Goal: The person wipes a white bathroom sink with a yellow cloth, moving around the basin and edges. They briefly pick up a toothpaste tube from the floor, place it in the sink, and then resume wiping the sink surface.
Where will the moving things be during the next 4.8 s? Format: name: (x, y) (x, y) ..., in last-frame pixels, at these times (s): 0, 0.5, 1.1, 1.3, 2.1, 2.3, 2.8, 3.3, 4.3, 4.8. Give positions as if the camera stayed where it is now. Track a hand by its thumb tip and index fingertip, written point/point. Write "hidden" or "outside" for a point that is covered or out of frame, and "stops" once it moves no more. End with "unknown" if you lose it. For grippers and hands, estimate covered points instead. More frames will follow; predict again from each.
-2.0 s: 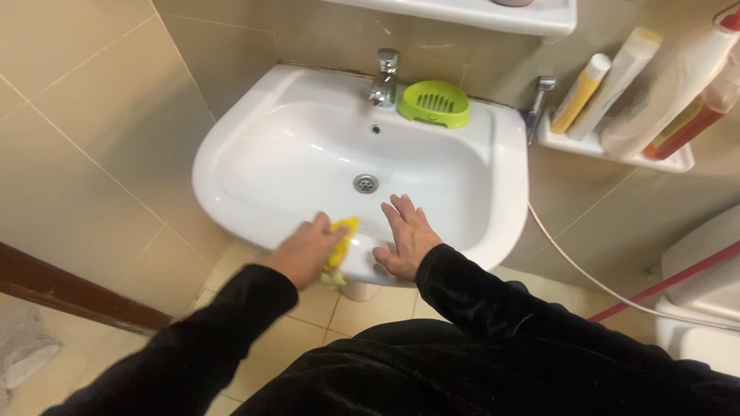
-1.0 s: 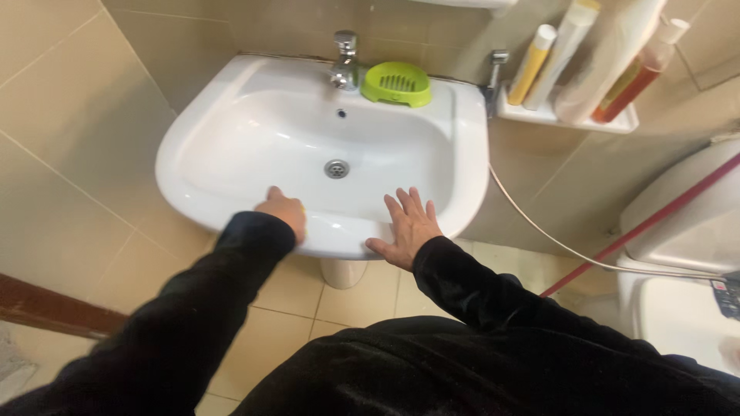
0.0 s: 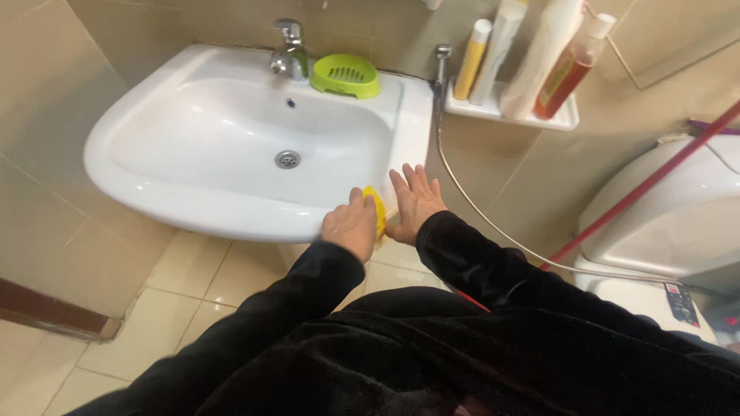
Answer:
yellow cloth: (375, 210) (174, 201) (119, 157) (143, 181) (367, 255) (409, 235) (347, 232) (151, 196) (125, 137) (165, 202)
left hand: (366, 227)/(365, 208) (150, 219)/(182, 190) (121, 158)/(132, 153) (140, 177)/(141, 175) (370, 234)/(363, 226) (409, 214)/(402, 209) (330, 245)/(338, 217) (136, 219)/(158, 186) (104, 153)/(132, 132) (154, 230)/(170, 187)
right hand: (388, 230)/(396, 171) (250, 238)/(264, 171) (201, 224)/(231, 163) (202, 215)/(243, 167) (386, 206)/(410, 182) (417, 201)/(440, 176) (379, 208)/(399, 182) (235, 182)/(255, 153) (142, 196)/(182, 165) (198, 248)/(234, 189)

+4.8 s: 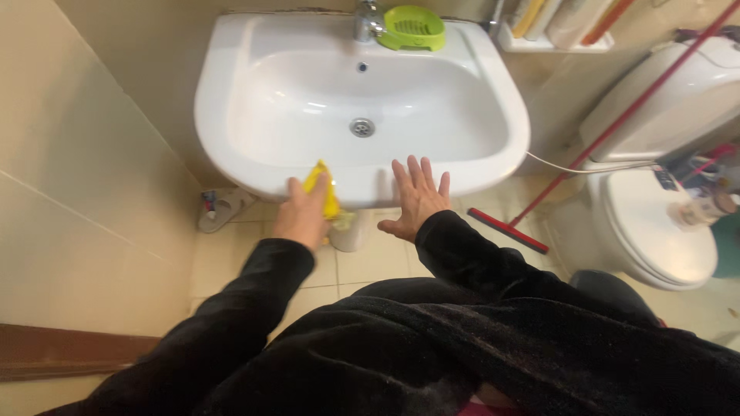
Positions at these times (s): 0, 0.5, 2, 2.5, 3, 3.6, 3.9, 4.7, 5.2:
yellow cloth: (324, 193) (437, 180) (227, 80) (231, 168) (356, 170) (229, 169) (209, 99) (210, 85) (229, 167)
left hand: (321, 225)/(323, 176) (434, 207)/(425, 178) (215, 84)/(238, 81) (226, 180)/(245, 161) (368, 197)/(359, 182) (204, 184)/(238, 159) (187, 111)/(218, 94) (201, 91)/(222, 81) (211, 190)/(238, 160)
right hand: (383, 229)/(399, 161) (454, 205)/(473, 151) (269, 144)/(285, 101) (329, 224)/(343, 168) (362, 256)/(378, 195) (297, 196)/(307, 140) (241, 149)/(252, 99) (233, 125)/(255, 82) (281, 176)/(304, 129)

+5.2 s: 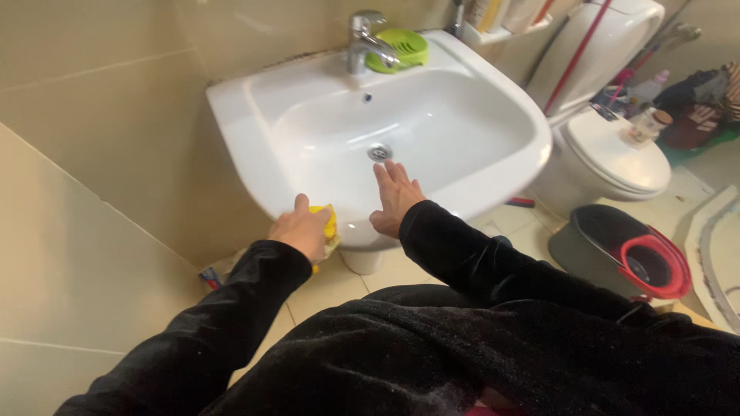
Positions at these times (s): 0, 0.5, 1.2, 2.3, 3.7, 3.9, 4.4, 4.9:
yellow cloth: (325, 224) (425, 189) (314, 220) (323, 274) (382, 167) (422, 136) (393, 23) (368, 23)
blue and white toothpaste tube: (210, 278) (210, 278) (210, 278) (206, 293) (234, 160) (333, 160) (383, 132) (376, 116)
left hand: (318, 253)/(328, 215) (460, 229)/(450, 215) (315, 242)/(306, 218) (242, 332)/(238, 344) (171, 141)/(155, 141) (309, 128)/(293, 133) (363, 103)/(360, 113) (359, 94)/(357, 104)
right hand: (379, 216)/(381, 165) (503, 249)/(512, 200) (308, 262)/(296, 203) (323, 281)/(322, 264) (381, 172)/(384, 143) (415, 121)/(422, 111) outside/(377, 8) outside

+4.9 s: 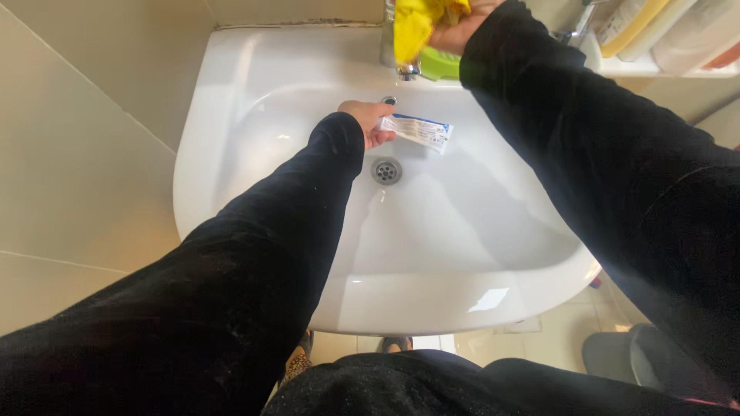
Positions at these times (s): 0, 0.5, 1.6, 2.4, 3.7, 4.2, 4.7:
yellow cloth: (421, 23) (453, 33) (450, 60) (452, 53) (438, 200) (441, 222) (430, 210)
blue and white toothpaste tube: (415, 131) (421, 131) (406, 120) (399, 118) outside hidden hidden
left hand: (391, 105)/(388, 113) (406, 105)/(400, 113) (392, 120)/(381, 96) (386, 113)/(380, 93) outside unknown
right hand: outside outside (414, 53)/(429, 38) (432, 62)/(432, 33) (441, 186)/(450, 174) (463, 209)/(465, 209) (453, 199)/(458, 193)

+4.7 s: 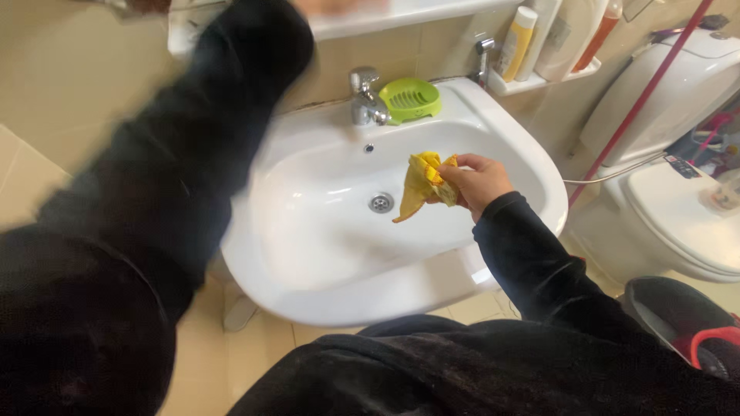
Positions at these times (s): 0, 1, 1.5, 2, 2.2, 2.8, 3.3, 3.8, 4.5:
yellow cloth: (425, 181) (345, 300) (475, 219) (494, 230) (441, 264) (259, 283) (320, 282) (458, 231) (494, 216)
right hand: (439, 165)/(439, 164) (501, 221)/(499, 212) (584, 236)/(579, 228) (569, 235)/(562, 227) (531, 244)/(524, 233) (410, 281)/(425, 231) (460, 250)/(478, 206) (544, 217)/(555, 178) (569, 202)/(584, 166)

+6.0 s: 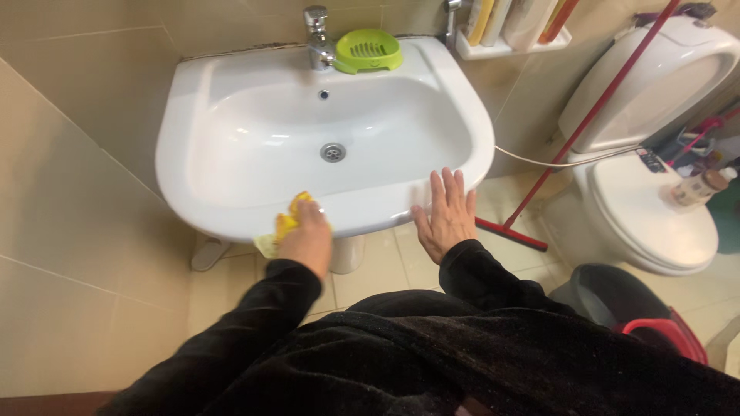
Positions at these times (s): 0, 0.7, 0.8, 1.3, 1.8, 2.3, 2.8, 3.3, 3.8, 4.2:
yellow cloth: (286, 223) (452, 154) (455, 154) (368, 202) (174, 202) (228, 210) (441, 184) (481, 121) (493, 125) (453, 160)
left hand: (310, 238)/(307, 202) (487, 150)/(481, 148) (489, 153)/(484, 150) (370, 221)/(377, 195) (181, 233)/(198, 188) (227, 232)/(248, 196) (455, 208)/(453, 181) (487, 112)/(464, 93) (500, 117)/(476, 94) (468, 189)/(468, 165)
right hand: (417, 211)/(437, 174) (530, 193)/(535, 142) (530, 192)/(535, 141) (465, 196)/(471, 147) (372, 210)/(376, 157) (375, 201)/(377, 148) (507, 159)/(521, 113) (539, 137)/(544, 92) (527, 135)/(531, 91) (491, 159)/(500, 113)

